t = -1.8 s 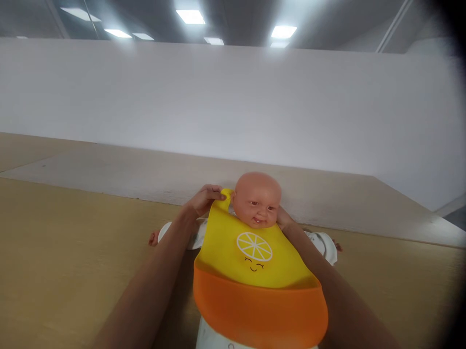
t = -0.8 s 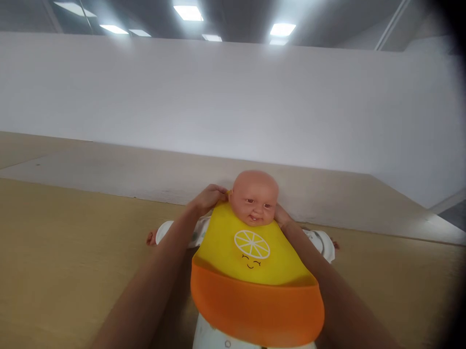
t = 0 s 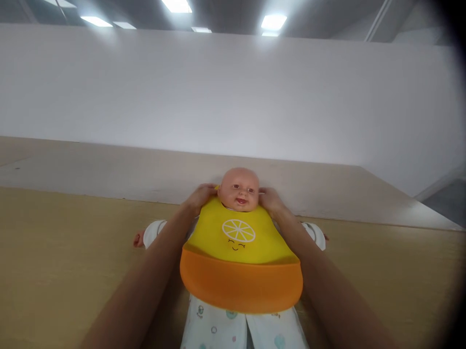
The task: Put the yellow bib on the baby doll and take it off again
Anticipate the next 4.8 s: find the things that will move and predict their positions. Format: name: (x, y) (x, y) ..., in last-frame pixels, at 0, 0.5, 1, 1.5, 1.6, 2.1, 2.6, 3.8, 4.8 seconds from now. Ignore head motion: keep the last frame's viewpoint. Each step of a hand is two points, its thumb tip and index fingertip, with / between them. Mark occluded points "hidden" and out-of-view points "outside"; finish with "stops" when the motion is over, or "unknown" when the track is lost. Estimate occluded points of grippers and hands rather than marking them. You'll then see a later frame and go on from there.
yellow bib with orange pocket: (240, 251) (238, 245) (238, 245) (234, 241) (234, 242) (233, 249) (231, 252) (236, 252) (245, 260)
baby doll in white pajamas: (241, 277) (239, 278) (239, 282) (235, 296) stops
left hand: (222, 195)/(226, 190) (218, 197)/(222, 195) (217, 199)/(219, 202) (214, 201)/(214, 203) (210, 205)/(209, 207) (189, 236)/(194, 230) (186, 258)/(187, 238) (190, 265)/(192, 244) (205, 283)/(206, 258)

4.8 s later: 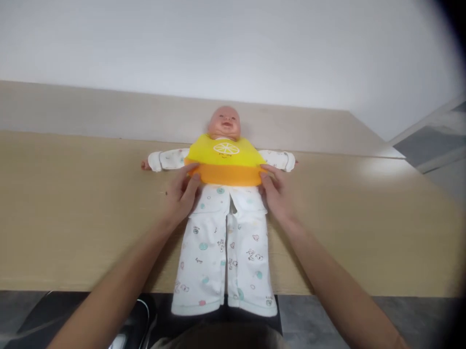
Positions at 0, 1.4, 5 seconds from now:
left hand: (199, 177)/(199, 167) (215, 220)/(220, 211) (149, 152)/(150, 161)
right hand: (263, 173)/(261, 168) (240, 216)/(238, 205) (284, 152)/(284, 161)

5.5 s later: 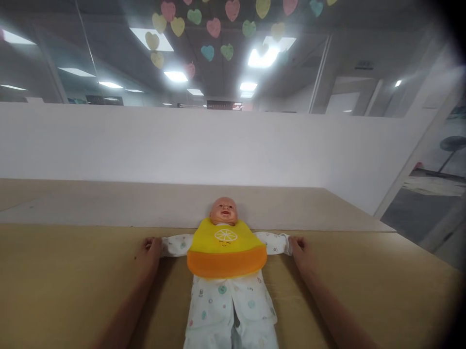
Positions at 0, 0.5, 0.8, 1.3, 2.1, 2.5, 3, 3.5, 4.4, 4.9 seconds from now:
left hand: (158, 239)/(158, 244) (165, 246)/(164, 244) (182, 254)/(185, 249) (186, 257)/(193, 245) (185, 255)/(191, 249) (183, 255)/(191, 250) (182, 254)/(191, 250) (181, 255)/(190, 251) (183, 257)/(191, 256) (179, 250)/(187, 249)

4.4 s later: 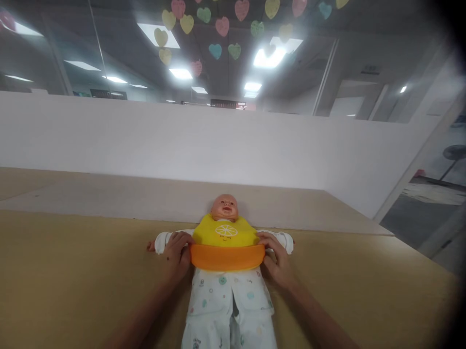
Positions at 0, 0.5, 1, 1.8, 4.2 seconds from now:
left hand: (185, 248)/(193, 248) (181, 242)/(188, 241) (184, 244)/(187, 240) (189, 245)/(195, 237) outside
right hand: (266, 257)/(258, 248) (272, 252)/(265, 242) (266, 253)/(259, 253) (264, 255)/(259, 241) outside

